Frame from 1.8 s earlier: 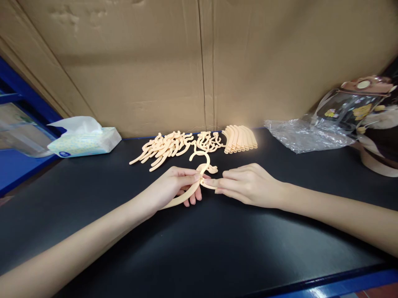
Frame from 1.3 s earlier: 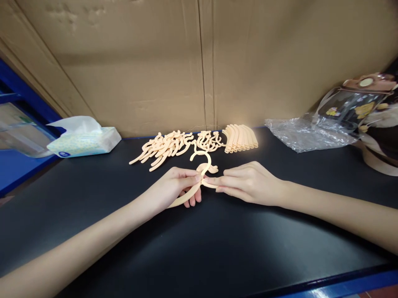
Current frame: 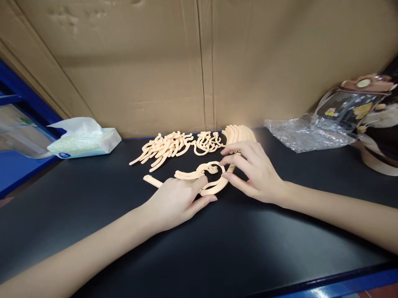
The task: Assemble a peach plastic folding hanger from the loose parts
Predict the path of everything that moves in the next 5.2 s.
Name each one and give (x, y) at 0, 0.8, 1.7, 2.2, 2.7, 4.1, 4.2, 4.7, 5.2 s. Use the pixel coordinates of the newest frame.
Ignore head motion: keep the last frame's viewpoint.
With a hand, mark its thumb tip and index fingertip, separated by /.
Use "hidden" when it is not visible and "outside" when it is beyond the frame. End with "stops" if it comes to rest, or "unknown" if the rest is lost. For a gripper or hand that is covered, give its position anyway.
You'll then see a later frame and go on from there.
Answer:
peach folding hanger body with hook: (206, 186) (225, 177) (232, 172) (232, 173) (230, 174) (229, 174) (229, 174) (230, 173) (232, 167)
peach curved hanger extension arm: (193, 176) (193, 176) (193, 176) (193, 176) (194, 175) (198, 178) (197, 178) (189, 167) (194, 176)
left hand: (215, 197)/(198, 199) (213, 201)/(202, 199) (203, 186)/(205, 186) (206, 189)/(209, 186) (203, 182)/(209, 169) (198, 179)/(199, 182) (196, 179)/(197, 181) (191, 169)/(192, 167) (201, 174)/(198, 180)
right hand: (224, 173)/(223, 167) (222, 170)/(226, 173) (237, 162)/(224, 161) (233, 160)/(222, 160) (223, 176)/(223, 181) (222, 177)/(217, 178) (220, 177)/(217, 178) (217, 189)/(220, 181) (219, 183)/(219, 180)

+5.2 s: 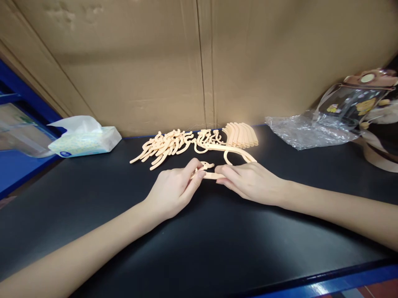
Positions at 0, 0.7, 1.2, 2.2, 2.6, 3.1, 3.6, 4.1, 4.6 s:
peach curved hanger extension arm: (194, 174) (198, 173) (198, 173) (198, 182) (198, 184) (198, 184) (198, 183) (198, 179) (198, 184)
left hand: (202, 172)/(198, 177) (204, 174)/(197, 185) (205, 173)/(197, 185) (211, 184)/(193, 189) (211, 186)/(193, 185) (210, 185)/(194, 183) (213, 185)/(194, 185) (208, 182)/(196, 185) (208, 184)/(191, 187)

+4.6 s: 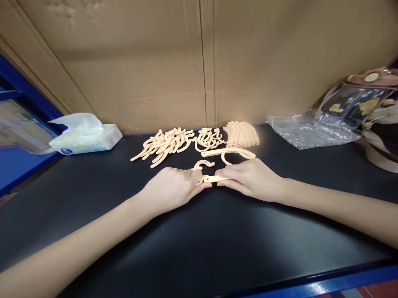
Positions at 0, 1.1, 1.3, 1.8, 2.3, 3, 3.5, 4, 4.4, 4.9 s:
peach folding hanger body with hook: (232, 164) (232, 167) (232, 167) (230, 166) (225, 165) (226, 172) (231, 162) (229, 160) (229, 164) (228, 168)
peach curved hanger extension arm: (198, 182) (197, 186) (197, 186) (196, 187) (194, 189) (173, 182) (190, 169) (204, 158) (210, 166) (213, 173)
left hand: (208, 182)/(191, 185) (208, 185)/(190, 188) (208, 185)/(191, 187) (207, 186)/(198, 189) (206, 187)/(196, 191) (196, 197)/(197, 203) (195, 176)/(205, 179) (193, 167)/(204, 173) (192, 173)/(200, 184) (212, 192)/(202, 189)
right hand: (220, 181)/(218, 180) (219, 183)/(216, 183) (221, 183)/(216, 183) (218, 192)/(217, 182) (225, 159)/(222, 163) (223, 163)/(219, 165) (228, 154)/(222, 154) (229, 154)/(224, 149) (228, 156)/(223, 150) (230, 158)/(223, 151)

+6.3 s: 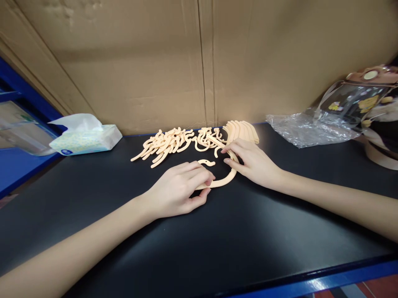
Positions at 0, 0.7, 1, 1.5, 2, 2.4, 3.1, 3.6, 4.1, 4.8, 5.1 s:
peach folding hanger body with hook: (226, 167) (222, 169) (221, 169) (217, 170) (209, 165) (202, 169) (195, 167) stops
peach curved hanger extension arm: (198, 166) (198, 166) (198, 166) (198, 166) (198, 166) (198, 166) (207, 167) (217, 171) (232, 177) (234, 168) (235, 165)
left hand: (206, 187)/(208, 189) (205, 182)/(209, 184) (204, 180)/(208, 186) (204, 177)/(200, 180) (200, 168)/(195, 167) (197, 166)/(192, 163) (189, 161)/(196, 155) (190, 162)/(196, 157) (189, 163)/(195, 158) (184, 164)/(194, 169) (183, 165)/(193, 168)
right hand: (226, 159)/(223, 155) (225, 166)/(218, 165) (225, 167)/(217, 167) (224, 169)/(215, 168) (221, 177)/(212, 167) (221, 193)/(204, 170) (226, 165)/(221, 164) (231, 160)/(226, 166) (232, 161)/(227, 168) (222, 170)/(217, 163) (221, 177)/(216, 175)

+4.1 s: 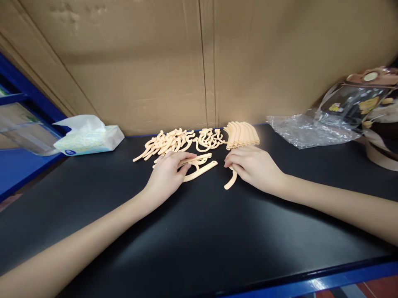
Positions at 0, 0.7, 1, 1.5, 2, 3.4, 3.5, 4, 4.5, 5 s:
peach curved hanger extension arm: (233, 177) (235, 169) (236, 165) (238, 158) (230, 162) (227, 167) (227, 167) (230, 170) (230, 172) (228, 174)
left hand: (190, 163)/(196, 158) (186, 164)/(195, 169) (185, 165)/(194, 169) (200, 169)/(202, 170) (211, 183)/(206, 182) (209, 174)/(204, 177) (209, 174)/(204, 177) (209, 178)/(211, 179) (209, 178)/(209, 182) (211, 180)/(211, 184)
right hand: (233, 162)/(228, 168) (223, 170)/(218, 164) (222, 177)/(217, 175) (229, 159)/(232, 163) (226, 165)/(233, 168) (226, 166)/(225, 175) (226, 167)/(226, 176) (220, 174)/(224, 177) (222, 175)/(229, 179) (224, 178)/(233, 178)

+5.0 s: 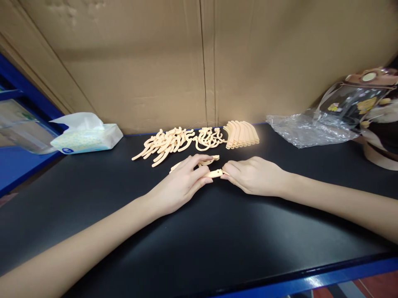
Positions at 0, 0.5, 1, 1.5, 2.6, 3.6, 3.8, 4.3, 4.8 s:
peach folding hanger body with hook: (197, 168) (197, 168) (198, 168) (199, 169) (192, 176) (197, 180) (200, 178) (214, 182) (215, 182)
peach curved hanger extension arm: (228, 173) (228, 175) (228, 177) (229, 177) (208, 174) hidden hidden hidden hidden
left hand: (211, 178)/(211, 182) (212, 179)/(210, 185) (212, 179)/(210, 184) (212, 180)/(210, 186) (198, 168)/(202, 161) (195, 160)/(201, 160) (196, 161)/(202, 160) (182, 173)/(202, 158) (193, 173)/(204, 158)
right hand: (224, 176)/(232, 176) (224, 176)/(233, 175) (224, 175)/(233, 175) (225, 175)/(233, 176) (229, 185)/(220, 192) (233, 194)/(212, 198) (233, 187)/(214, 191) (239, 162)/(224, 163) (230, 162)/(226, 167)

